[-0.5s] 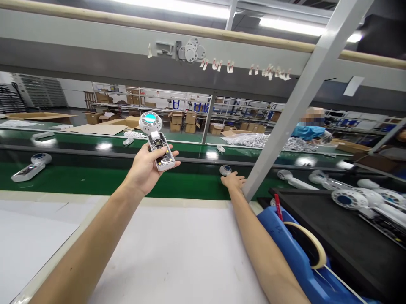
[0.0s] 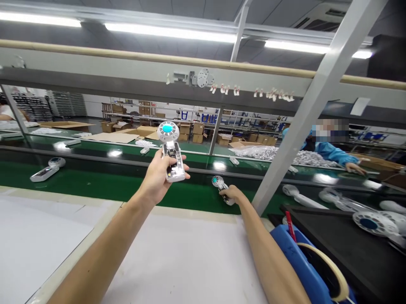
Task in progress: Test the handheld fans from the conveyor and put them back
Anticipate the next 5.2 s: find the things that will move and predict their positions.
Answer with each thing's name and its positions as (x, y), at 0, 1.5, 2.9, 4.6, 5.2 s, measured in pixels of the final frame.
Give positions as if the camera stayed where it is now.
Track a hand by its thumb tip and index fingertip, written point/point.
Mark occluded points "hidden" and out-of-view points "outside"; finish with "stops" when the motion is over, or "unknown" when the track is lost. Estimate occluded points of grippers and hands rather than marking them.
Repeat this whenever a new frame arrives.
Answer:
white handheld fan: (171, 152) hidden (174, 152) (175, 181) (164, 184)
white handheld fan: (222, 189) (209, 148) (214, 149) (203, 185) (192, 187)
white handheld fan: (303, 198) (303, 198) (303, 198) (303, 198) (226, 188)
left hand: (177, 161)/(175, 149) (188, 165)/(175, 137) (189, 167)/(175, 140) (172, 176)/(169, 177) (174, 186)/(174, 183)
right hand: (221, 182)/(223, 184) (205, 167)/(210, 140) (209, 166)/(210, 143) (197, 184)/(200, 182) (210, 191)/(214, 187)

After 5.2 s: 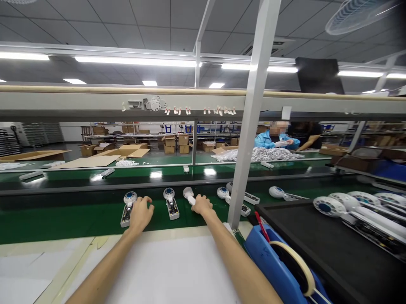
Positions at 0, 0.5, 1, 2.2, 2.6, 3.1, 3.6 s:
white handheld fan: (193, 200) (155, 202) (104, 194) (64, 190) (47, 195) hidden hidden
white handheld fan with amber lights: (231, 200) (231, 200) hidden (171, 168) (165, 170) (161, 171) (160, 172)
left hand: (152, 207)/(152, 203) (165, 192)/(163, 191) (139, 183)/(142, 181) (148, 192)/(145, 162) (149, 193)/(144, 160) (145, 191)/(140, 159) (142, 189)/(135, 160)
right hand: (191, 203)/(195, 199) (181, 187)/(185, 183) unknown

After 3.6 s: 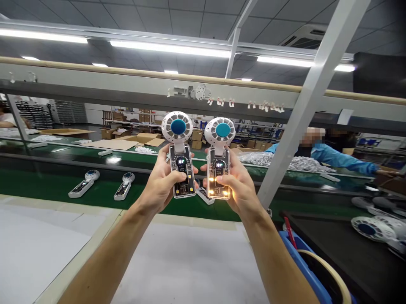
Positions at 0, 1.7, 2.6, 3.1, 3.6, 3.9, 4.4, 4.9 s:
white handheld fan: (181, 155) (156, 163) (180, 190) (165, 188) (152, 190) stops
white handheld fan with amber lights: (219, 159) (258, 185) (171, 191) stops
white handheld fan: (203, 194) (203, 194) (203, 194) (203, 194) (159, 185) (136, 181) (125, 170) (164, 149)
white handheld fan: (323, 205) (323, 205) (198, 196) (211, 182) (212, 180) (216, 178) (217, 174) (217, 164)
left hand: (191, 173)/(178, 145) (174, 161)/(166, 156) (174, 184)/(171, 183) (162, 186)/(156, 184) unknown
right hand: (214, 175)/(215, 145) (232, 169)/(233, 167) (201, 202)/(204, 199) (209, 190)/(212, 186) (210, 188)/(212, 183) (212, 184)/(216, 179) (211, 178)/(214, 175) (211, 166)/(212, 160)

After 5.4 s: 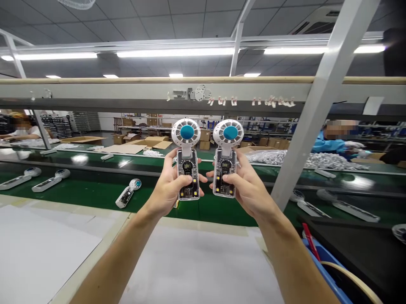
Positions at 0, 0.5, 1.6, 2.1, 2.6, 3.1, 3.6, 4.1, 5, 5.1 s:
white handheld fan: hidden (187, 160) (184, 162) (184, 163) (151, 174) (164, 174) (174, 194) (164, 196) (149, 194) (149, 194)
white handheld fan: (226, 159) (222, 160) (218, 164) (216, 165) (238, 172) (275, 185) (211, 198) (182, 203) stops
white handheld fan: (308, 205) (308, 205) (308, 205) (308, 205) (308, 205) (308, 205) (308, 205) (230, 198) (196, 184) (185, 179)
white handheld fan: (346, 206) (346, 206) (346, 206) (346, 206) (346, 206) (346, 206) (346, 206) (346, 206) (246, 195) (241, 193)
left hand: (198, 176)/(184, 150) (199, 176)/(184, 147) (196, 177)/(185, 152) (196, 177)/(185, 154) (168, 160)/(161, 163) (184, 171)/(175, 170) (185, 188)/(179, 185) (168, 192)/(164, 190) (178, 173)/(178, 176) (174, 169)/(178, 173)
right hand: (220, 174)/(225, 147) (216, 177)/(223, 146) (216, 180)/(214, 149) (214, 178)/(221, 146) unknown

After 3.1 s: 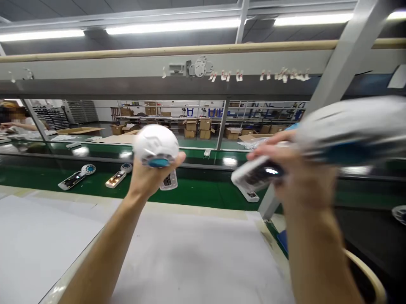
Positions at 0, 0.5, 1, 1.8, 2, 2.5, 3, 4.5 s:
white handheld fan: (160, 157) (176, 182) (166, 184) (30, 176) stops
white handheld fan: hidden (212, 184) (182, 190) stops
white handheld fan: (249, 193) (249, 193) (229, 183) (195, 160) (187, 157) hidden (189, 143) (180, 141)
white handheld fan: (362, 185) (362, 185) (362, 185) (247, 181) (242, 179) (230, 184) hidden (228, 139)
left hand: (183, 156)/(174, 156) (185, 176)/(179, 173) (168, 181)/(165, 178) (177, 161)/(177, 163) (173, 157)/(177, 160) (192, 164)/(185, 151) (198, 164)/(186, 141) (194, 164)/(187, 137)
right hand: (242, 151)/(249, 145) (204, 178)/(206, 177) (218, 183)/(222, 180) (235, 181)/(242, 177) (238, 185)/(247, 181) (227, 186)/(231, 186) unknown

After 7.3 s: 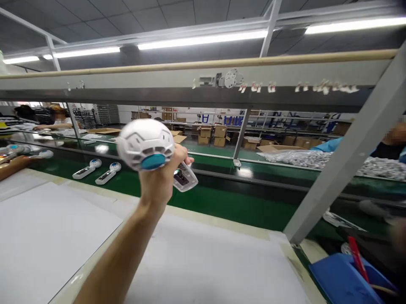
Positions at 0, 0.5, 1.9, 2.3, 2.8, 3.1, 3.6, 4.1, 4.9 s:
white handheld fan: (162, 156) (194, 170) (184, 190) (174, 188) (160, 186) stops
white handheld fan: (285, 167) (312, 178) (215, 194) stops
white handheld fan: hidden hidden (278, 204) (266, 202) (248, 188) (243, 176) (217, 170) (194, 185) (208, 177)
left hand: (184, 149)/(176, 153) (208, 171)/(201, 165) (178, 187)/(175, 183) (182, 185)/(181, 181) (185, 184)/(184, 181) (188, 181)/(188, 178) (201, 147)/(201, 141) (190, 141)/(192, 163) (218, 163)/(214, 165)

